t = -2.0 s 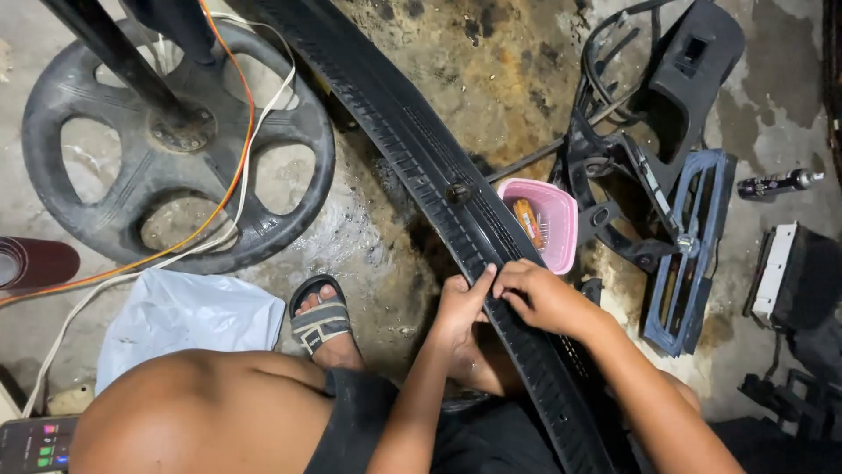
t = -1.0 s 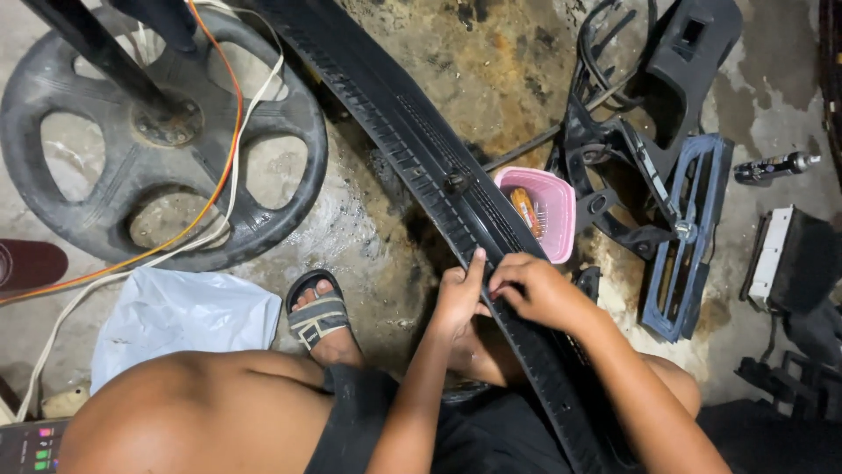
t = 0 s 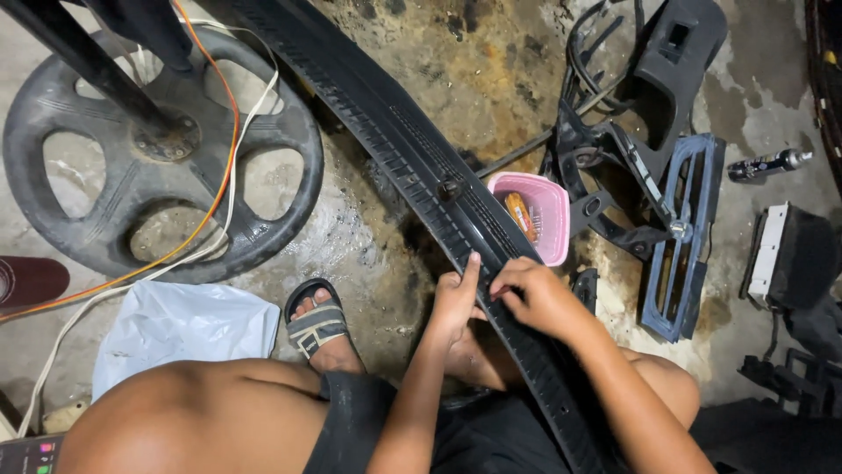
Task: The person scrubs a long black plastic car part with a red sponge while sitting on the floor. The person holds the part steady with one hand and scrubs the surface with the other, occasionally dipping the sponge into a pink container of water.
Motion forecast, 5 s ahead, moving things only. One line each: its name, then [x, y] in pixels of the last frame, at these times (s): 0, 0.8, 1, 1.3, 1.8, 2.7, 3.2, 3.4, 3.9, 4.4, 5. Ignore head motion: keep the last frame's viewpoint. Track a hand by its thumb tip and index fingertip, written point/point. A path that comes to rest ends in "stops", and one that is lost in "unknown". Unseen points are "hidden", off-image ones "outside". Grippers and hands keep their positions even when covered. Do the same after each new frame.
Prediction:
long black plastic car cowl panel: [441, 195] [438, 194] [440, 194] [440, 195] [439, 197] [445, 191] [448, 184] [448, 182] [452, 189] [458, 213] [462, 213]
red sponge pad: [497, 294] [486, 309] [493, 298] [485, 310] [488, 307] [570, 245] [523, 243] [514, 241] [578, 246] [543, 313] [529, 311]
left hand: [477, 254]/[487, 285] [471, 258]/[477, 287] [473, 253]/[478, 282] [470, 250]/[475, 281] [469, 258]/[474, 287] [481, 251]/[478, 260] [477, 255]/[476, 247] [477, 251]/[476, 247] [475, 248]/[473, 243] [479, 271]/[469, 261] [486, 275]/[479, 261]
right hand: [502, 294]/[498, 297] [490, 308]/[485, 313] [498, 299]/[492, 304] [486, 310]/[482, 316] [487, 311]/[483, 313] [575, 242]/[571, 231] [524, 242]/[518, 234] [511, 246]/[503, 241] [574, 258]/[567, 239] [544, 317]/[532, 309] [509, 325]/[496, 319]

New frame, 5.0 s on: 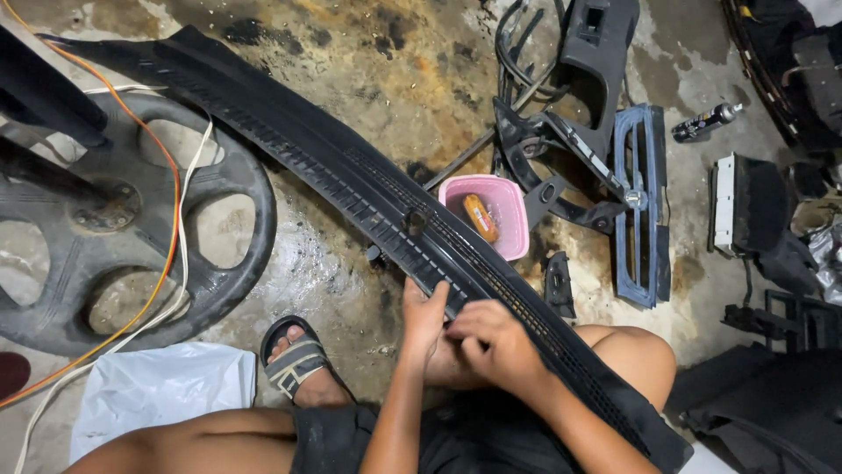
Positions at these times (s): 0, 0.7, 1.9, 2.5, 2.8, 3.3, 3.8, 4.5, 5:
red sponge pad: [484, 312] [469, 313] [469, 312] [503, 297] [498, 298] [494, 297] [494, 295] [489, 294] [488, 301]
left hand: [443, 283]/[435, 270] [444, 284]/[431, 274] [444, 283]/[433, 273] [446, 281]/[435, 267] [443, 278]/[369, 256] [487, 284]/[484, 276] [483, 281]/[490, 278] [479, 280]/[485, 273] [486, 282]/[488, 286]
right hand: [469, 329]/[455, 325] [472, 319]/[459, 321] [475, 310]/[465, 312] [507, 293]/[499, 279] [504, 298]/[499, 280] [506, 304]/[494, 276] [503, 290]/[491, 277] [489, 301]/[486, 282] [486, 304]/[482, 294]

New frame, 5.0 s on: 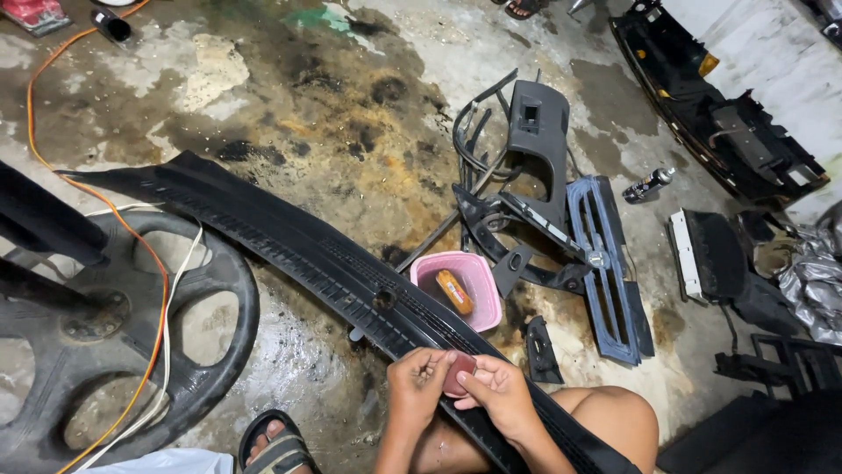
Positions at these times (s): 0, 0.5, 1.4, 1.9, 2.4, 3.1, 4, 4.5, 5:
red sponge pad: [458, 374] [452, 369] [459, 373] [458, 373] [467, 368] [468, 351] [461, 310] [461, 373] [437, 408]
left hand: [451, 355]/[454, 359] [444, 351]/[448, 354] [455, 358]/[450, 366] [453, 359]/[452, 359] [463, 371]/[466, 358] [454, 363]/[449, 352] [407, 328]/[411, 332] [409, 337]/[415, 338] [407, 341]/[414, 345]
right hand: [458, 377]/[454, 367] [466, 379]/[456, 359] [471, 367]/[471, 361] [461, 379]/[459, 361] [476, 375]/[472, 359] [474, 361]/[468, 347] [472, 320]/[459, 305] [476, 380]/[451, 369] [451, 404]/[431, 410]

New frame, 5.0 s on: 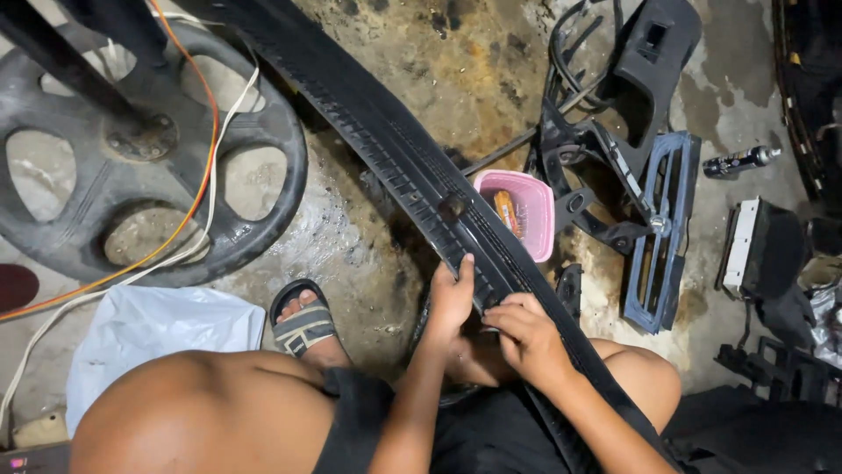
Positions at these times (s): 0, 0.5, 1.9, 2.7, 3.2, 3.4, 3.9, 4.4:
red sponge pad: [488, 325] [489, 324] [485, 317] [498, 311] [493, 313] [505, 304] [532, 285] [488, 322]
right hand: [503, 325]/[483, 325] [503, 323]/[482, 324] [497, 324]/[471, 325] [507, 313]/[486, 311] [508, 307]/[490, 315] [496, 309]/[485, 323] [529, 289]/[523, 274] [500, 314]/[486, 323]

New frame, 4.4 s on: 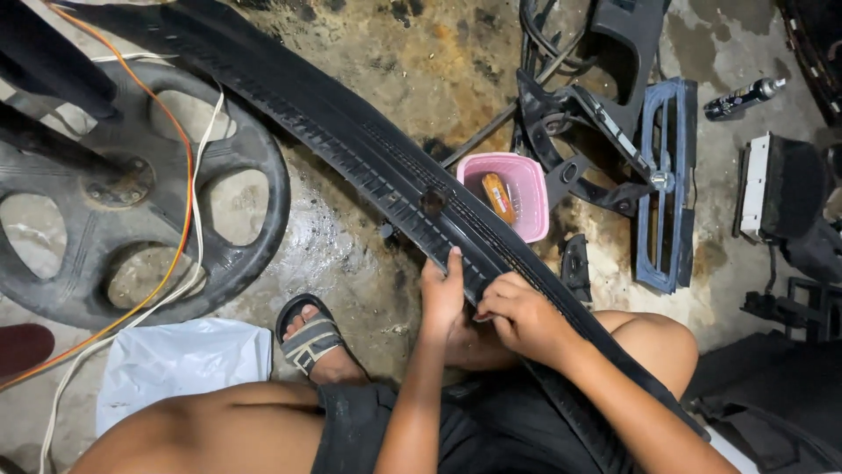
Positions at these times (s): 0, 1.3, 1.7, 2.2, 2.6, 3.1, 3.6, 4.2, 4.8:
red sponge pad: [483, 316] [476, 319] [491, 298] [482, 307] [488, 296] [482, 305] [475, 315] [477, 307] [480, 299]
right hand: [494, 307]/[481, 318] [493, 321]/[471, 318] [509, 301]/[483, 298] [501, 306]/[474, 308] [505, 292]/[484, 295] [496, 304]/[476, 310] [489, 316]/[466, 319] [498, 281]/[488, 292] [484, 299]/[482, 302]

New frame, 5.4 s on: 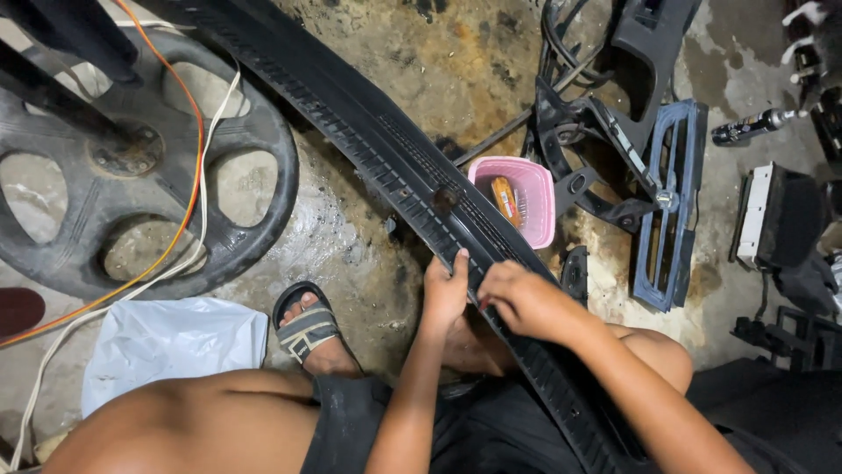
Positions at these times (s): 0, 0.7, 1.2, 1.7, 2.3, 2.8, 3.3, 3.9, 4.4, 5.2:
red sponge pad: hidden hidden [494, 293] [490, 305] [491, 299] [481, 308] [549, 276] [572, 290] [558, 297] [528, 294]
left hand: [461, 246]/[465, 256] [456, 245]/[461, 256] [460, 245]/[464, 258] [462, 247]/[467, 259] [458, 247]/[462, 258] [456, 245]/[460, 256] [459, 249]/[462, 259] [480, 266]/[464, 250] [499, 284]/[464, 255] [509, 279]/[472, 254]
right hand: [495, 303]/[486, 304] [494, 301]/[488, 307] [503, 290]/[494, 297] [501, 302]/[488, 306] [503, 296]/[491, 300] [493, 304]/[479, 310] [546, 278]/[537, 271] [573, 290]/[571, 279] [557, 298]/[555, 287] [519, 295]/[525, 278]

